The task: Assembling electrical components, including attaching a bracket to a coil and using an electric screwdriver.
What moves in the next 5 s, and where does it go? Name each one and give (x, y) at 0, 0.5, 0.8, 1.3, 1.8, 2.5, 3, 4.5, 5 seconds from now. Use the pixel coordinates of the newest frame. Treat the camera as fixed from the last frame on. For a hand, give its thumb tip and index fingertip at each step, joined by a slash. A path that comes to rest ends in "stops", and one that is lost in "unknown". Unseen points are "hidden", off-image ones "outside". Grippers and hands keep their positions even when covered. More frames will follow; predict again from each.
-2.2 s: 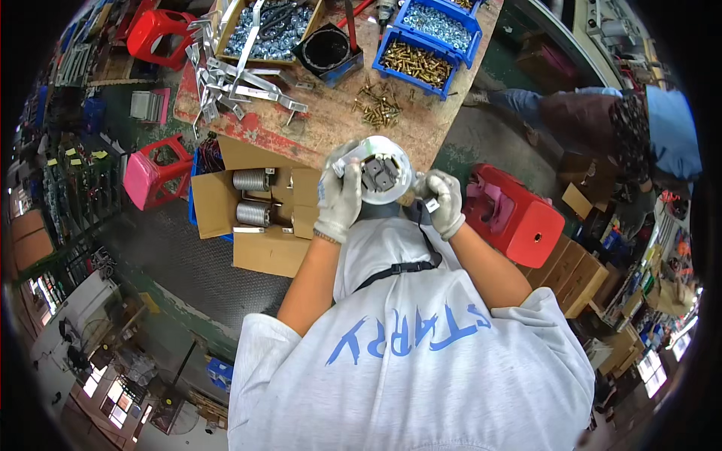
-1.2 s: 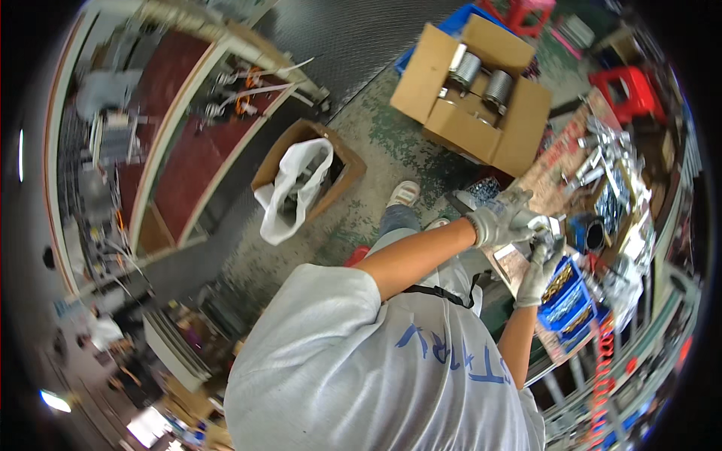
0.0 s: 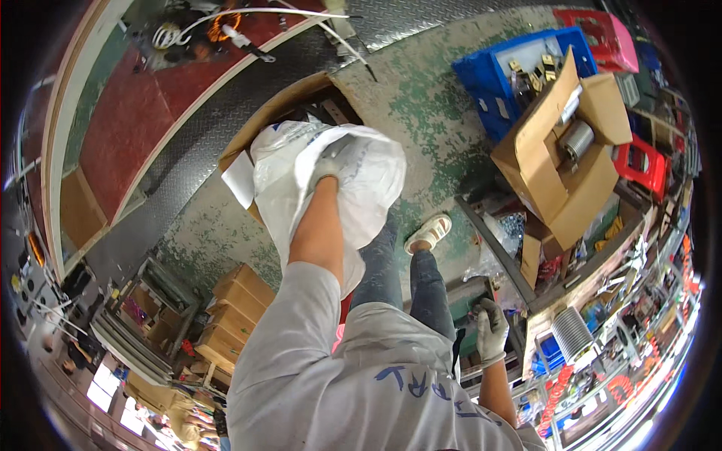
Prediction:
white woven sack: (327, 192) (340, 249) (340, 249) (340, 249) hidden hidden hidden hidden hidden
large metal frame bracket: hidden (313, 263) (531, 373) (574, 408) (572, 353) (573, 354) (573, 352) (583, 355) (581, 355)
left hand: (336, 158)/(324, 161) (265, 300)/(271, 282) (476, 375)/(494, 346) (578, 374)/(584, 360) (569, 337)/(579, 320) (570, 338)/(583, 318) (568, 349)/(584, 325) (563, 367)/(607, 342) (591, 280)/(592, 282)
right hand: (482, 312)/(482, 302) (501, 325)/(501, 309) (543, 406)/(563, 371) (578, 425)/(580, 418) (581, 361)/(581, 352) (580, 362)/(582, 353) (572, 358)/(575, 354) (563, 364)/(578, 355) (549, 374)/(552, 369)

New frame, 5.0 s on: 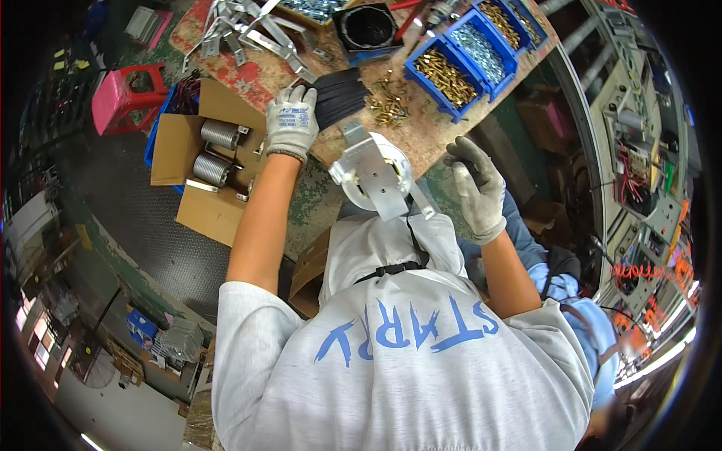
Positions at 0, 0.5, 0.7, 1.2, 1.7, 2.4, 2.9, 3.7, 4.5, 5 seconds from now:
black heat-shrink sleeve: (325, 86) (286, 110) (439, 274) (442, 264) (477, 247) (461, 237) (465, 237) (458, 232) (444, 237) (445, 227)
left hand: (306, 107)/(309, 91) (272, 137)/(276, 122) (387, 260)/(404, 242) (421, 285)/(422, 249) (395, 232)/(340, 168) (376, 196)/(328, 146) stops
right hand: (455, 169)/(457, 142) (476, 209)/(473, 164) (445, 315)/(430, 257) (433, 306)/(434, 239) (454, 248)/(472, 228) (441, 238)/(460, 221) (447, 236)/(464, 221) (438, 227)/(449, 212) (428, 225)/(433, 215) (421, 211)/(426, 197)

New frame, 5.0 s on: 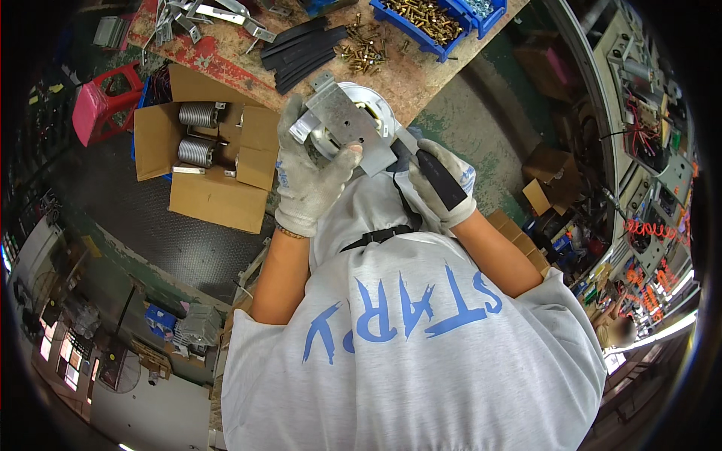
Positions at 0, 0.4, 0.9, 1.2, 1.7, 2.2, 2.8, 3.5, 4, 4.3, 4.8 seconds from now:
ribbed silver coil: (357, 123) (351, 124) (349, 123) (348, 120) (343, 127) (339, 130) (344, 120) (341, 119) (347, 122) stops
large metal frame bracket: (350, 127) (345, 132) (342, 133) (340, 134) (333, 157) (329, 161) (335, 136) (341, 136) stops
black heat-shrink sleeve: (440, 179) (432, 183) (422, 175) (421, 177) (419, 184) (405, 164) (404, 150) (406, 141) stops
bunch of black heat-shrink sleeves: (302, 47) (302, 47) (302, 47) (302, 47) (302, 47) (302, 47) (302, 47) (302, 47) (284, 61) (287, 61) (290, 58)
left hand: (356, 151)/(294, 104) (352, 151)/(305, 107) (347, 151)/(309, 109) (347, 154)/(308, 112) (330, 182)/(296, 150) (329, 190)/(276, 156) (339, 156)/(297, 118) (316, 164)/(283, 135) (324, 184)/(324, 183) (316, 203)/(317, 199) (283, 221)/(282, 215)
right hand: (411, 163)/(415, 146) (400, 164)/(406, 153) (400, 163)/(406, 148) (389, 161)/(408, 163) (381, 165)/(405, 167) (376, 141)/(394, 145) (385, 144)/(405, 154) outside (311, 48)/(293, 35) (306, 45)/(301, 44) (313, 44)/(307, 40)

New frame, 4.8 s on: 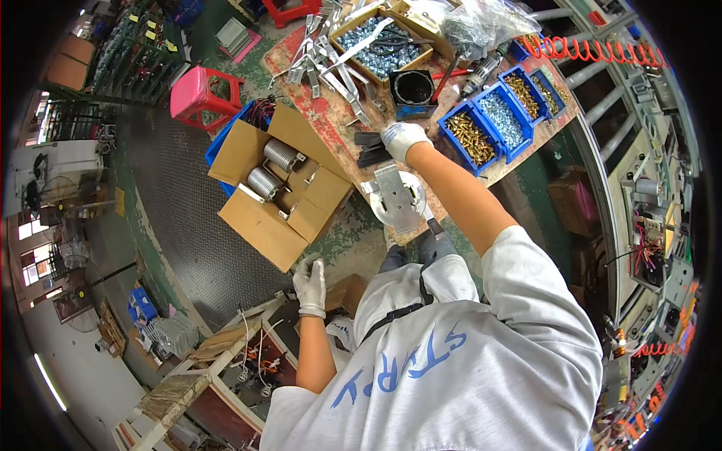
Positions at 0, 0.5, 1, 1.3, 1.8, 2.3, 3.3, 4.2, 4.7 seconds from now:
bunch of black heat-shrink sleeves: (373, 143) (393, 107) (532, 325) (557, 389) (581, 367) (602, 371) (652, 331) (596, 375) (579, 352)
left hand: (317, 262)/(318, 258) (290, 270)/(288, 260) (549, 336)/(548, 315) (570, 347)/(568, 342) (589, 367)/(588, 362) (612, 373)/(610, 372) (654, 340)/(651, 339) (607, 375)/(608, 374) (550, 396)/(554, 387)
right hand: (392, 139)/(388, 135) (392, 160)/(392, 143) (529, 347)/(535, 331) (561, 392)/(562, 380) (583, 380)/(582, 372) (582, 398)/(583, 392) (622, 381)/(617, 375) (599, 395)/(615, 383) (548, 414)/(548, 407)

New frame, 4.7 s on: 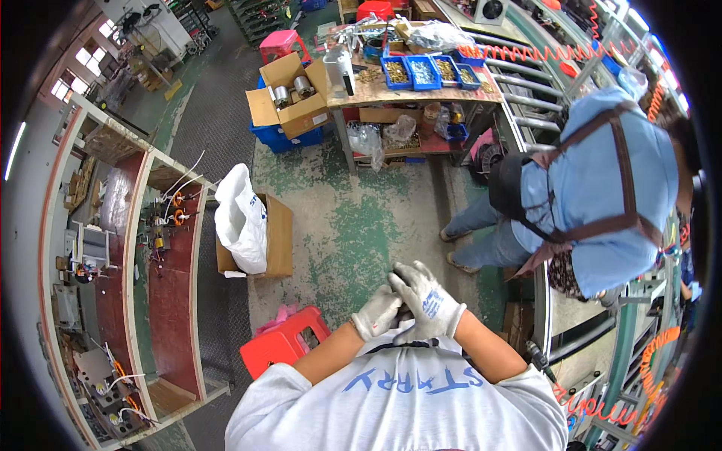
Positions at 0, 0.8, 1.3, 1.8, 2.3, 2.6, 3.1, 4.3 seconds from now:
bunch of black heat-shrink sleeves: (466, 264) (374, 102) (364, 65) stops
power screwdriver: hidden (423, 52) (423, 52) (423, 52) (423, 52) (424, 51) outside outside
left hand: (409, 293)/(419, 290) (339, 137)/(340, 142) (310, 145)/(309, 149) (319, 130)/(317, 135) (351, 77)/(350, 79) (349, 59)/(348, 58) (409, 30)/(404, 20) (376, 47)/(373, 47)
right hand: (401, 329)/(396, 273) (386, 86)/(380, 82) (374, 68)/(373, 56) (420, 65)/(422, 69) (440, 64)/(445, 70) (444, 63)/(449, 67) outside outside

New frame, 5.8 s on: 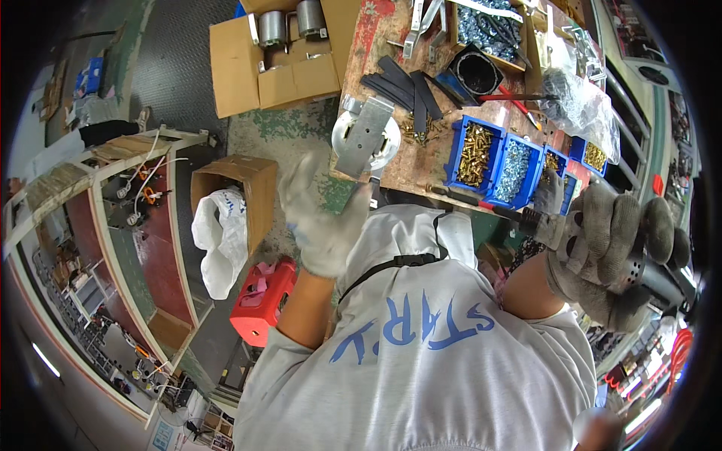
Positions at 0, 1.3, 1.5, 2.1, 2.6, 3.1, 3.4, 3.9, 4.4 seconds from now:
ribbed silver coil: (367, 138) (351, 129) (350, 130) (349, 131) (355, 134) (354, 134) (355, 134) (366, 137) (366, 137)
power screwdriver: (615, 259) (343, 131) (328, 132) (315, 133) (244, 148) (223, 160) (193, 173) (629, 299) (625, 272)
brass screw: (428, 188) (313, 122) (311, 122) (307, 128) (293, 137) (283, 140) hidden hidden hidden
left hand: (368, 186)/(319, 153) (383, 157)/(351, 124) (382, 156)/(350, 125) (385, 157)/(352, 124) (385, 169)/(348, 154) (386, 168)/(350, 158) (386, 167)/(351, 156) (397, 212)/(370, 188) (439, 146)/(437, 137)
right hand: (623, 316)/(672, 252) (411, 194)/(403, 76) (410, 193)/(398, 74) (397, 169)/(397, 43) (367, 158)/(341, 44) (344, 173)/(303, 74) (332, 150)/(306, 70) unknown

